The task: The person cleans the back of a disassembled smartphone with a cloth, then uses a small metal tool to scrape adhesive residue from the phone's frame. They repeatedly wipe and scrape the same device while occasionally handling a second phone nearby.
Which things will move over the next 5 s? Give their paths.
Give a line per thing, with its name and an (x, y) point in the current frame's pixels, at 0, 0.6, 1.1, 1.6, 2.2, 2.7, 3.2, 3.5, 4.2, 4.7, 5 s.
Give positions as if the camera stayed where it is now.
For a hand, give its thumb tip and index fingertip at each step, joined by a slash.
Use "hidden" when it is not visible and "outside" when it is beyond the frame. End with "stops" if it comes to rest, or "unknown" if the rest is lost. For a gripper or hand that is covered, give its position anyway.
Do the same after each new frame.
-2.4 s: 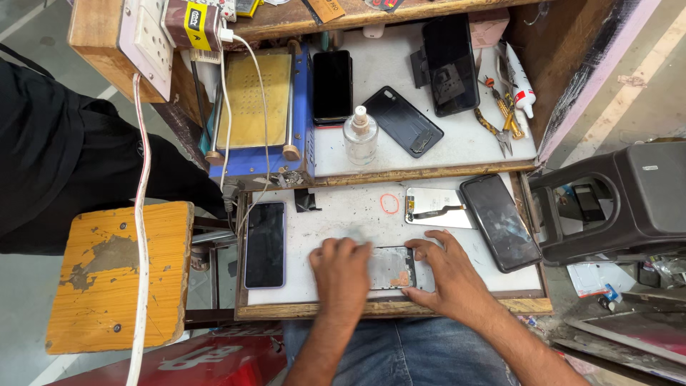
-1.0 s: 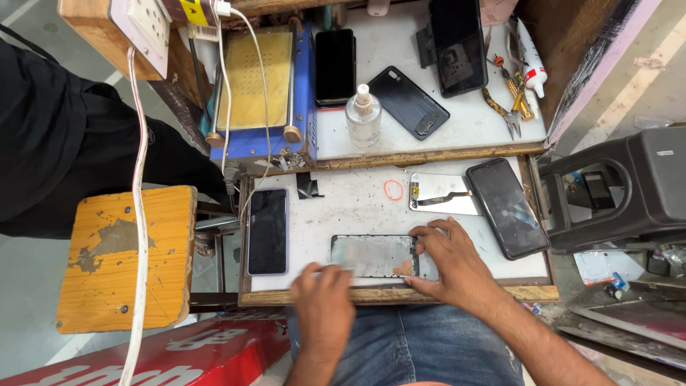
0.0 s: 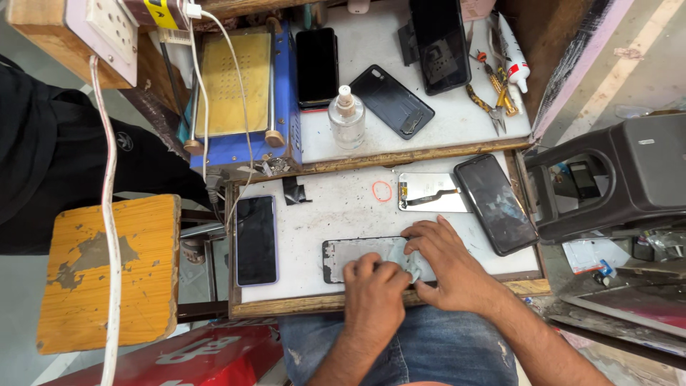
disassembled phone frame: (367, 259) (365, 256) (364, 256) (364, 256) (364, 255) (362, 254) (367, 256) (364, 261) (362, 260) (381, 256) (393, 238)
light blue-grey cloth: (403, 257) (390, 228) (378, 220) (382, 219) (370, 218) (378, 222) (319, 239) (322, 264) (331, 219) (339, 183) (339, 183)
left hand: (401, 285)/(409, 279) (392, 259)/(397, 244) (398, 246)/(401, 237) (399, 243)/(396, 237) (386, 239)/(385, 237) (390, 251)/(392, 237) (333, 255)/(330, 244) (340, 287)/(337, 279) (304, 243)/(305, 236) (378, 281)/(370, 225) (396, 275)/(372, 227)
right hand: (419, 283)/(409, 252) (410, 286)/(412, 244) (410, 286)/(413, 245) (406, 286)/(411, 245) (405, 281)/(409, 236) (408, 282)/(410, 241) (407, 282)/(413, 242) (408, 283)/(412, 243) (405, 286)/(404, 242) (420, 282)/(431, 248) (440, 249)/(451, 193)

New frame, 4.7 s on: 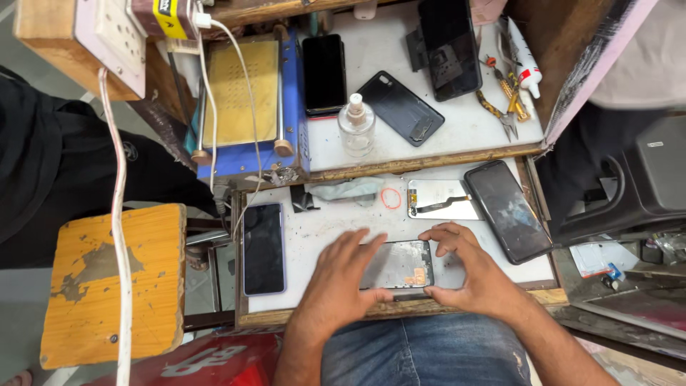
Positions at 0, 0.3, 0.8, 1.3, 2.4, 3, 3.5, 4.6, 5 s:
disassembled phone frame: (390, 265) (403, 247) (424, 236) (426, 254) (434, 263) (435, 271) (424, 245) (425, 255) (419, 251)
light blue-grey cloth: (347, 191) (347, 191) (347, 191) (347, 191) (347, 191) (347, 191) (355, 186) (427, 216) (451, 291)
left hand: (387, 291)/(379, 233) (407, 285)/(381, 236) (398, 253)/(386, 231) (384, 235)/(378, 244) (380, 250)/(377, 256) (369, 237)/(370, 230) (351, 196)/(345, 188) (421, 232)/(427, 220) (440, 304)/(449, 293)
right hand: (430, 291)/(441, 256) (452, 258)/(462, 200) (432, 234)/(397, 214) (437, 261)/(410, 232) (443, 270)/(410, 240) (451, 262)/(408, 246) (433, 234)/(406, 224) (446, 229)/(409, 232) (450, 221)/(397, 226)

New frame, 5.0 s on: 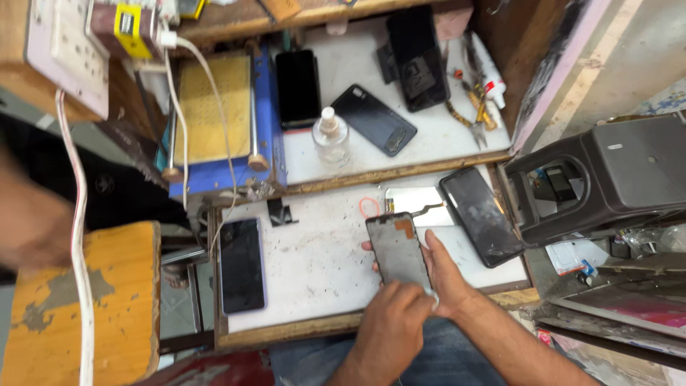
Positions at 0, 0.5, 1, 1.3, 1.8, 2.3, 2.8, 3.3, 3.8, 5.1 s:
disassembled phone frame: (400, 258) (415, 236) (422, 221) (428, 221) (419, 229) (423, 229) (427, 226) (424, 228) (428, 230) (378, 289)
light blue-grey cloth: (432, 297) (402, 278) (248, 26) stops
left hand: (422, 311)/(431, 299) (389, 297)/(401, 284) (376, 271)/(373, 253) (415, 287)/(413, 281) (414, 297)/(415, 286) (409, 298)/(402, 296) (419, 293)/(417, 286) (420, 295)/(414, 293) (367, 274)/(359, 280) (352, 300)/(377, 242)
right hand: (428, 228)/(378, 235) (445, 211)/(396, 206) (463, 200)/(410, 184) (466, 211)/(421, 187) (451, 228)/(432, 186) (465, 216)/(407, 197) (461, 228)/(430, 191) (451, 236)/(434, 190) (468, 220)/(411, 198) (416, 240)/(360, 224)

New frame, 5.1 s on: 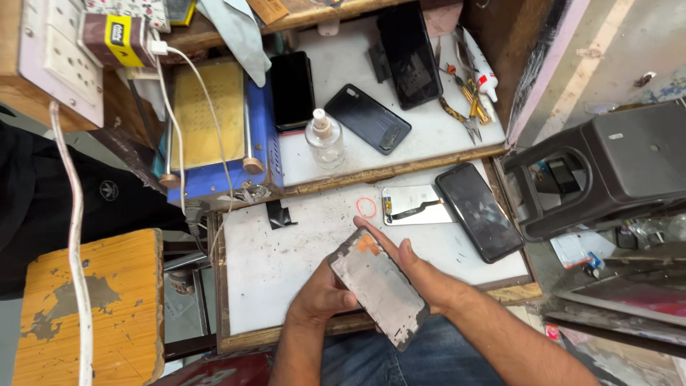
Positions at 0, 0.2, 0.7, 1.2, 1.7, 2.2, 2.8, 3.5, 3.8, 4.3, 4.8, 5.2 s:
disassembled phone frame: (378, 287) (355, 265) (345, 258) (356, 259) (349, 251) (345, 248) (333, 244) (326, 254) (332, 251) (328, 238) (368, 246) (348, 249)
clear spray bottle: (324, 139) (324, 139) (324, 139) (324, 139) (324, 139) (324, 139) (333, 51) (332, 57) stops
left hand: (352, 299)/(376, 241) (333, 283)/(348, 229) (334, 278)/(337, 222) (359, 285)/(346, 227) (349, 275)/(336, 225) (342, 264)/(331, 222) (319, 261)/(321, 215) (291, 264)/(337, 223) (301, 255)/(341, 222) (327, 265)/(330, 224) (387, 275)/(373, 232) (321, 253)/(352, 218)
right hand: (413, 237)/(359, 223) (408, 229)/(371, 219) (395, 261)/(392, 259) (394, 258)/(397, 256) (426, 228)/(426, 229) (326, 159)/(333, 95) (317, 63)/(331, 20) (371, 262)/(362, 247) (361, 245)/(369, 222) (450, 196)/(456, 172) (468, 232)/(487, 182) (399, 242)/(390, 216)

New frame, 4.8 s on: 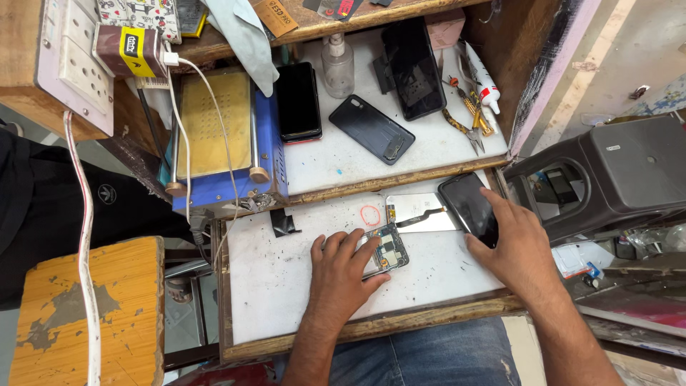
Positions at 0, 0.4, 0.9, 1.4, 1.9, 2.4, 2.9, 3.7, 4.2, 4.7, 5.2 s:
disassembled phone frame: (370, 255) (351, 258) (352, 262) (345, 193) (219, 99) (222, 94) (217, 94) stops
black smartphone in dark case: (477, 217) (482, 220) (482, 220) (477, 218) (476, 218) (475, 223) (572, 213) (612, 201) (619, 178) (616, 182) (612, 184)
left hand: (389, 284)/(375, 241) (324, 262)/(355, 227) (322, 257)/(359, 233) (352, 224)/(331, 181) (247, 102)/(227, 90) (241, 109)/(223, 101) (259, 105)/(225, 81) (256, 104)/(221, 84) stops
right hand: (470, 242)/(489, 192) (402, 251)/(394, 225) (376, 237)/(369, 205) (470, 213)/(483, 181) (471, 230)/(493, 184) (482, 225)/(481, 210) (604, 213)/(561, 185) (640, 200)/(601, 174) (651, 188)/(608, 164) (649, 191)/(602, 167) (651, 194)/(597, 165)

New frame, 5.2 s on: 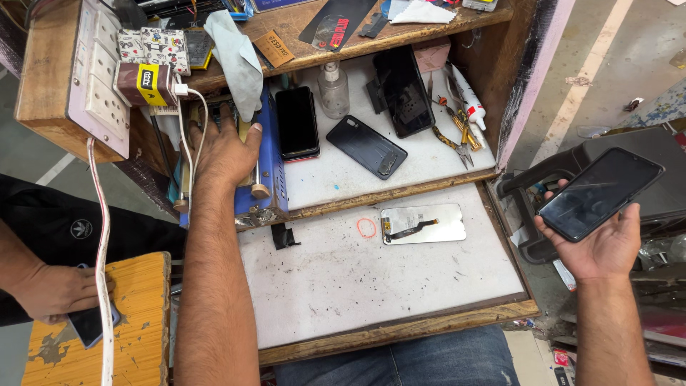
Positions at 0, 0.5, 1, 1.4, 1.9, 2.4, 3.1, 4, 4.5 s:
black smartphone in dark case: (601, 194) (601, 200) (597, 202) (596, 201) (596, 200) (586, 202) (565, 207) (574, 214) (566, 212)
right hand: (640, 203)/(586, 176) (634, 201)/(587, 178) (630, 206)/(582, 182) (628, 202)/(584, 180) (590, 213)/(583, 183) (614, 203)/(571, 185) (577, 214)/(572, 188) (575, 208)/(577, 195) (586, 207)/(567, 192)

